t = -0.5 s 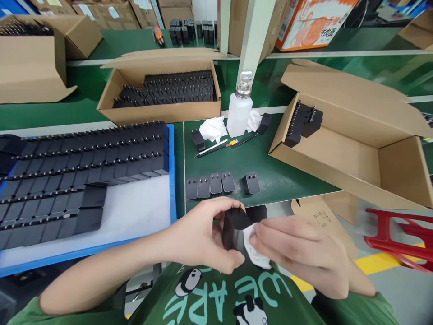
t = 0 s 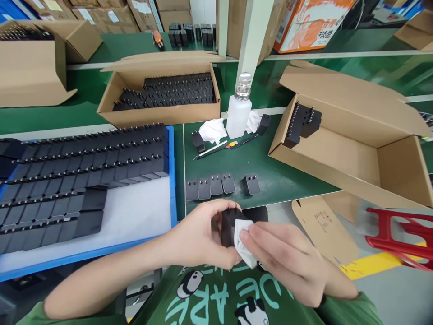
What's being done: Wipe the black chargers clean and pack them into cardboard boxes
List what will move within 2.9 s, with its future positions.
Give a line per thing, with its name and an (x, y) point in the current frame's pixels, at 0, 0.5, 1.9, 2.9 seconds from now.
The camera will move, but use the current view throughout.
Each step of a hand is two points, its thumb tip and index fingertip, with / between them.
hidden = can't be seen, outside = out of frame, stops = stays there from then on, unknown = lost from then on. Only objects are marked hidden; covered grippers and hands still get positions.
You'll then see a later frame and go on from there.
black charger: (231, 227) (232, 225) (240, 219) (228, 198)
white wiping cloth: hidden hidden (290, 204) (256, 239)
left hand: (239, 261)/(243, 226) (242, 255)/(244, 224) (241, 238)/(252, 199) (214, 202)/(240, 183)

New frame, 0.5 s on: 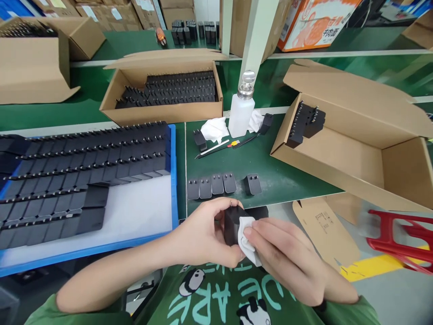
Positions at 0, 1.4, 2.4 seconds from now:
black charger: (233, 225) (242, 219) (230, 198)
white wiping cloth: hidden (292, 205) (258, 240)
left hand: (243, 255)/(246, 224) (241, 238)/(254, 200) (216, 202)/(241, 183)

